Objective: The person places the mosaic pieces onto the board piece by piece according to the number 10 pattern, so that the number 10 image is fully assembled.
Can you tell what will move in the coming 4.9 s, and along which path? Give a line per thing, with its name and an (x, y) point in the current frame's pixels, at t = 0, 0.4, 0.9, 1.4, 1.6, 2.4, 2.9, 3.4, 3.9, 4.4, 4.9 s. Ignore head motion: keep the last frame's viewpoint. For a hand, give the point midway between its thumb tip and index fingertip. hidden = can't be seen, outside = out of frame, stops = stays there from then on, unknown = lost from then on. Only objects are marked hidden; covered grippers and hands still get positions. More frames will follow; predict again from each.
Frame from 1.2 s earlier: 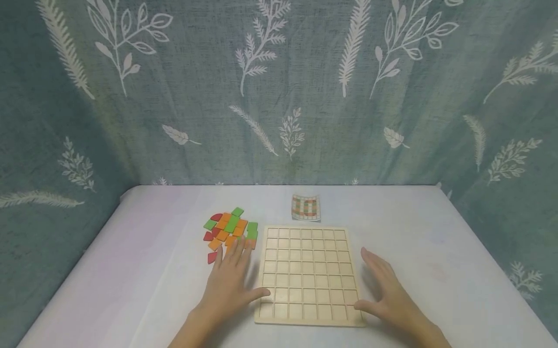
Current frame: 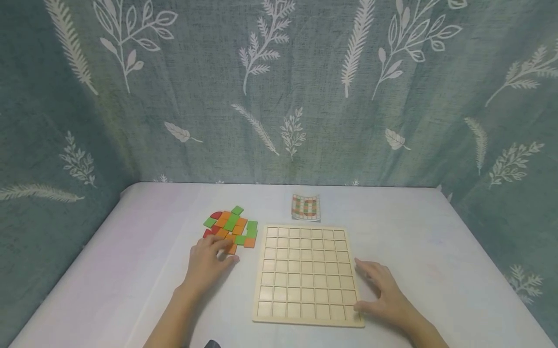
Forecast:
orange square tile: (233, 248) (232, 250) (233, 254) (241, 255) (245, 254) (264, 247) (270, 241) stops
left hand: (229, 248) (226, 250) (226, 253) (233, 256) (237, 255) (257, 247) (262, 241) (263, 241) (250, 237) (237, 239) (235, 243)

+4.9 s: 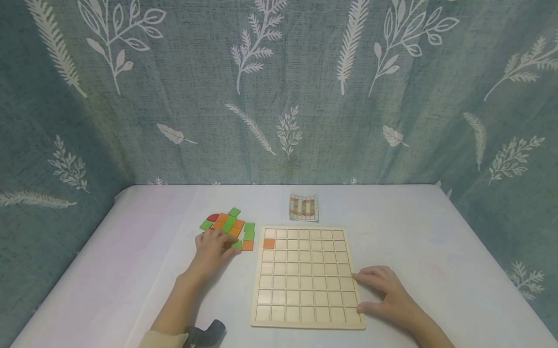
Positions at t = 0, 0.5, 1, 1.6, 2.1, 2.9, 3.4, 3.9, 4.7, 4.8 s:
green square tile: (237, 245) (242, 246) (261, 247) (278, 249) (282, 244) stops
orange square tile: (248, 246) (248, 246) hidden hidden hidden hidden hidden (249, 249) (260, 247) (264, 249)
left hand: (232, 245) (238, 246) (257, 248) (275, 249) (277, 243) (269, 242) (248, 243) (242, 248) (254, 248) (258, 250)

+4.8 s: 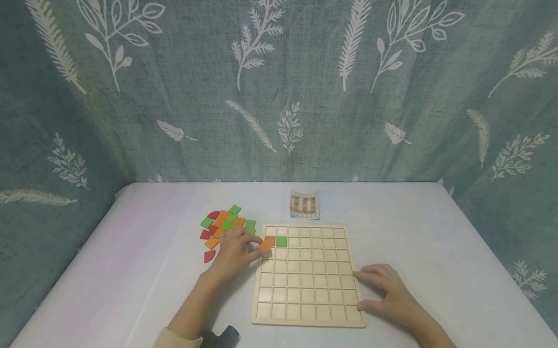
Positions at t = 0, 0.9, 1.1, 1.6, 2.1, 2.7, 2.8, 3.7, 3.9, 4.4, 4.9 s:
orange square tile: (265, 246) (280, 252) stops
green square tile: (250, 232) (250, 232) (250, 232) (250, 232) (250, 232) (251, 240) (250, 243) (260, 255) (265, 257) (271, 261) (281, 264)
left hand: (259, 248) (274, 253) (274, 253) (266, 241) (248, 233) (242, 240) (242, 243) (251, 257) (257, 259) (263, 263) (275, 264)

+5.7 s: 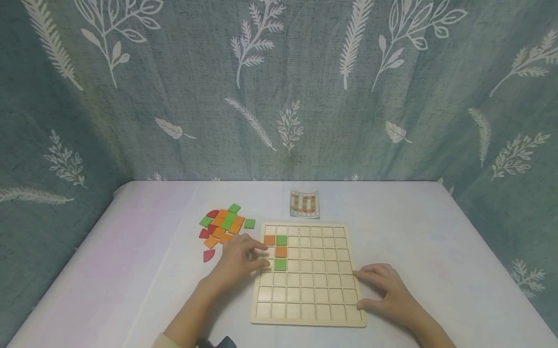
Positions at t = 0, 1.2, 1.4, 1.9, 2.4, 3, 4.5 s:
orange square tile: (224, 239) (227, 239) (229, 242) (238, 251) (259, 259) (275, 277) (280, 278)
left hand: (262, 255) (221, 240) (222, 242) (229, 251) (249, 260) (267, 276) (256, 239)

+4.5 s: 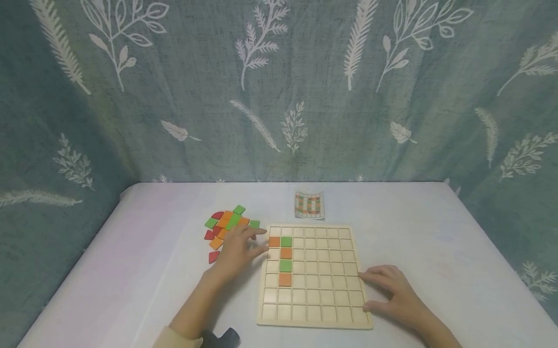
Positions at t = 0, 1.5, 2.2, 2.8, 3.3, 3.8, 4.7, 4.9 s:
green square tile: (255, 224) (254, 250) (255, 262) (268, 278) (278, 295) (285, 295) stops
left hand: (260, 240) (248, 249) (249, 263) (261, 277) (272, 295) (278, 295) (272, 285) (262, 273)

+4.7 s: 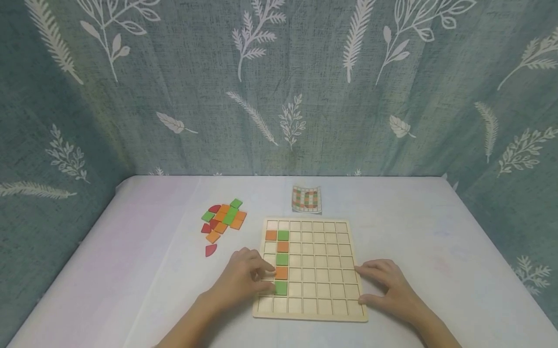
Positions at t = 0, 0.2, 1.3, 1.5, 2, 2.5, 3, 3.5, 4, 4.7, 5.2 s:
orange square tile: (214, 236) (214, 236) (214, 236) (214, 236) (225, 241) (237, 249) (251, 270) (258, 280) (265, 286) stops
left hand: (268, 280) (258, 267) (207, 236) (207, 238) (216, 242) (228, 250) (244, 270) (250, 279) (257, 285) (261, 285) (248, 250)

